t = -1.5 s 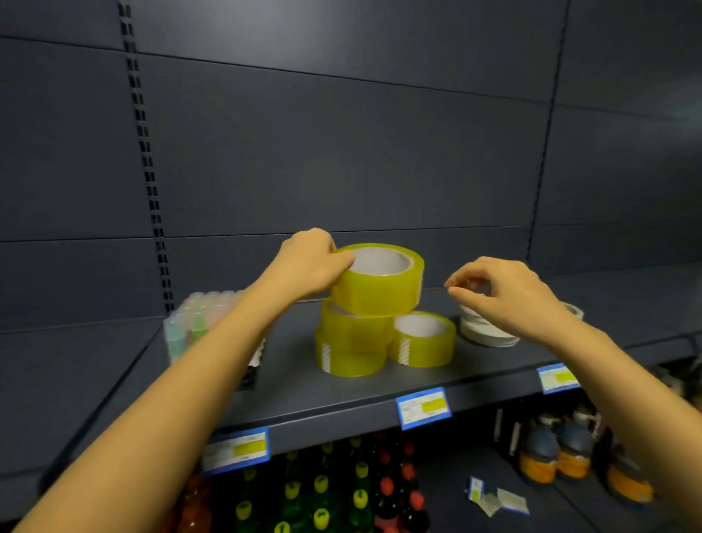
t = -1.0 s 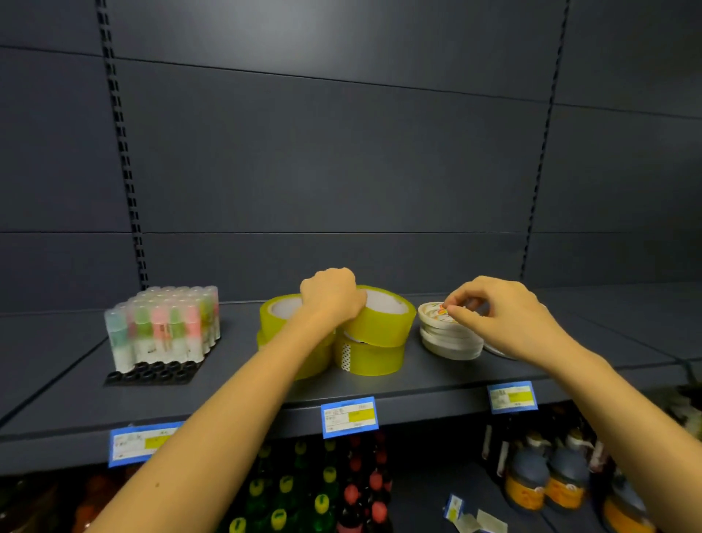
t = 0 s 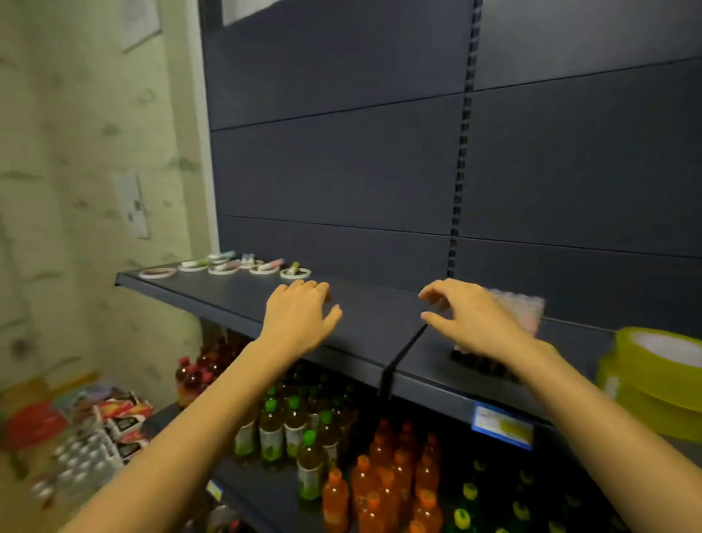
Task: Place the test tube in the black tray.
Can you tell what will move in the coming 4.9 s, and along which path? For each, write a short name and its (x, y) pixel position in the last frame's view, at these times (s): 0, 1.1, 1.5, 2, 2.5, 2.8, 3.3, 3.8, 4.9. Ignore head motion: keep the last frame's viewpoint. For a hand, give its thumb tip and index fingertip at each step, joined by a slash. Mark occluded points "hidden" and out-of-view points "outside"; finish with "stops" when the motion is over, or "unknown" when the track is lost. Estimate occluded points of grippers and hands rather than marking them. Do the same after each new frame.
yellow-capped tube: (294, 268) (294, 268) (294, 268) (292, 259) (295, 259) (304, 262) (316, 265) (410, 319) (494, 320)
pink-capped tube: (271, 265) (271, 265) (271, 265) (271, 265) (277, 260) (272, 249) (284, 252) (356, 292) (469, 321)
left hand: (341, 296)/(329, 290) (201, 269)/(199, 267) (222, 261)/(220, 260) (249, 248)/(246, 251) (275, 257)/(273, 261) (274, 247)/(270, 251) (290, 251)/(285, 245) (360, 291)/(355, 282) (476, 318)/(477, 309)
right hand: (419, 310)/(415, 293) (268, 259)/(274, 257) (284, 257)/(295, 257) (284, 251)/(296, 243) (290, 252)/(299, 242) (299, 257)/(308, 246) (312, 261)/(322, 246) (405, 312)/(417, 292) (490, 313)/(508, 292)

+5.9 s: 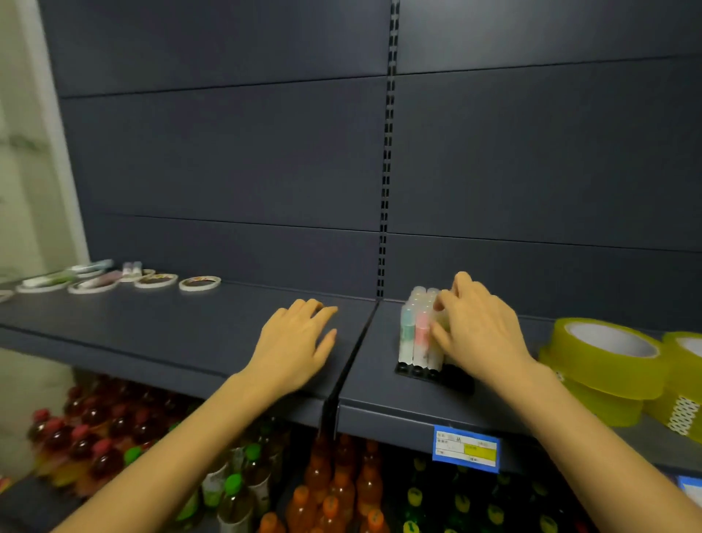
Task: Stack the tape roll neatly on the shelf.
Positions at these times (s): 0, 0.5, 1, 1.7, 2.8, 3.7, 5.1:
thin white tape roll: (200, 284) (200, 284) (200, 284) (200, 284) (244, 300) (318, 357) outside
thin white tape roll: (156, 281) (156, 281) (156, 281) (156, 281) (149, 275) (249, 315) outside
left hand: (338, 322)/(340, 293) (160, 342)/(165, 322) (29, 328)/(43, 317) (88, 275)/(91, 276) (146, 269)/(134, 279) (243, 296)/(216, 304) outside
right hand: (432, 309)/(437, 300) (239, 340)/(240, 323) (121, 318)/(128, 306) (177, 281)/(196, 278) (206, 276)/(211, 287) (309, 345)/(299, 362) outside

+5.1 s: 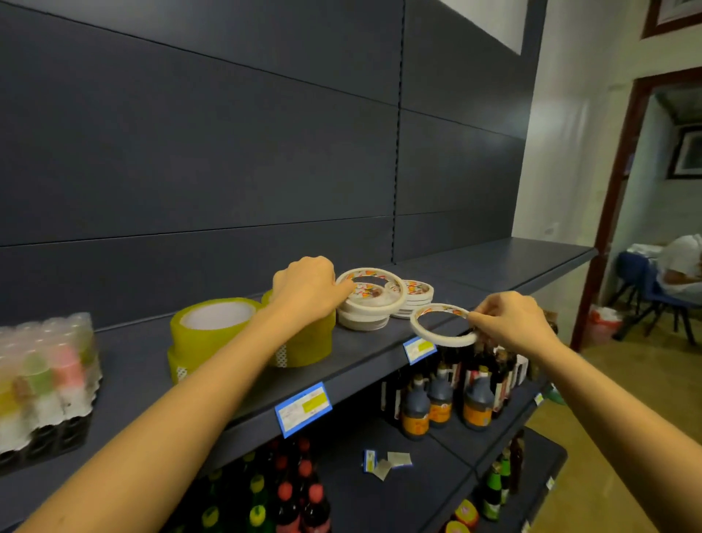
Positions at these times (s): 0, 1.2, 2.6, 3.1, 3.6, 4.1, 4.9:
thin white tape roll: (444, 324) (408, 286) stops
left hand: (348, 274)/(328, 294) (295, 252)/(274, 242) unknown
right hand: (461, 309)/(474, 326) (366, 257)/(361, 246) unknown

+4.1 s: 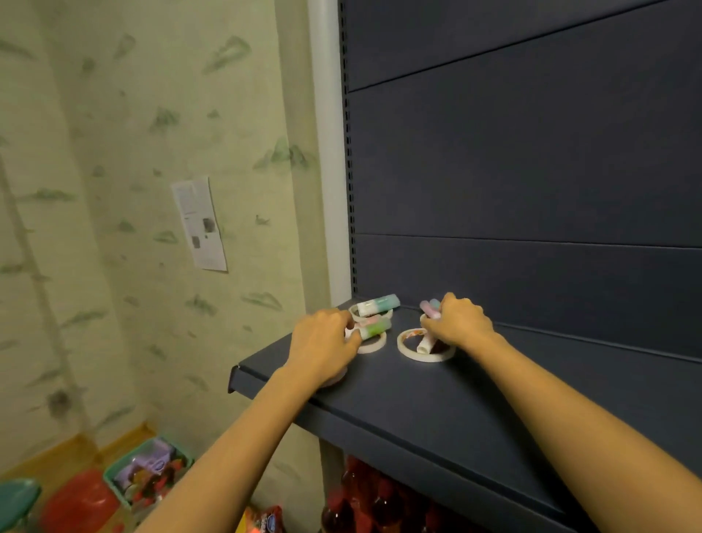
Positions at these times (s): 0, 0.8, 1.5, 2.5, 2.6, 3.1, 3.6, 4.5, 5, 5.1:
lilac-pink-capped tube: (429, 339) (455, 319) outside hidden hidden hidden hidden hidden hidden hidden
green-capped tube: (371, 329) (385, 321) (516, 316) hidden hidden hidden hidden hidden hidden hidden
left hand: (359, 322)/(351, 320) (390, 316)/(383, 303) (538, 293)/(519, 290) unknown
right hand: (424, 311)/(440, 308) (449, 299)/(457, 290) outside unknown

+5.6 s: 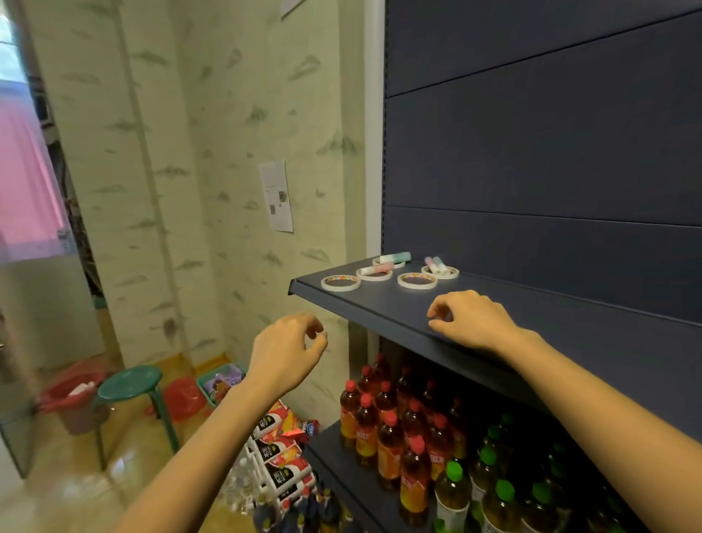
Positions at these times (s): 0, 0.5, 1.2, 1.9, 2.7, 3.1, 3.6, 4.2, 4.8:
pink-capped tube: (375, 269) (375, 269) (384, 250) (587, 321) hidden outside outside stops
thin white tape roll: (341, 282) (341, 282) (343, 283) (473, 301) outside outside hidden hidden hidden
left hand: (325, 323)/(324, 322) (313, 265)/(309, 272) (337, 276)/(322, 283) (461, 284)/(439, 294) outside outside outside unknown
right hand: (428, 316)/(425, 312) (384, 262)/(385, 260) (382, 250)/(385, 242) (587, 310)/(593, 295) unknown

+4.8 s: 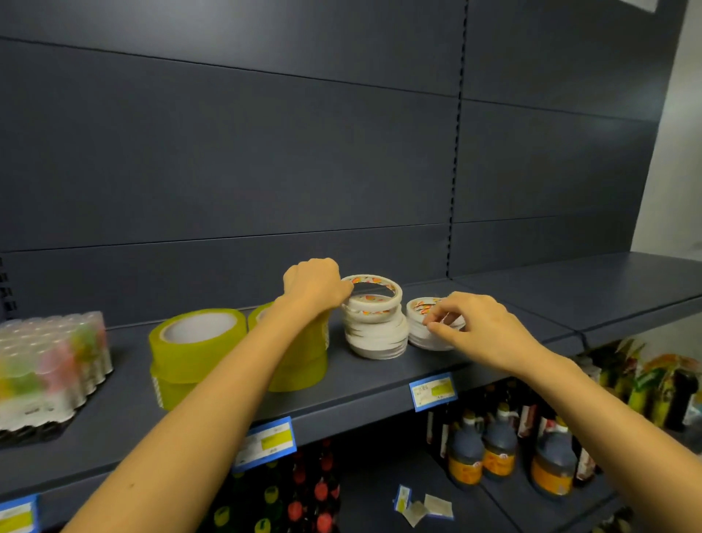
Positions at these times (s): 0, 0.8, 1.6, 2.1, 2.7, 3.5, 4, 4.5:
thin white tape roll: (370, 293) (377, 305) hidden hidden hidden hidden hidden hidden
left hand: (347, 277)/(328, 292) (258, 262)/(239, 261) unknown
right hand: (429, 323)/(424, 330) (321, 277)/(313, 277) outside unknown

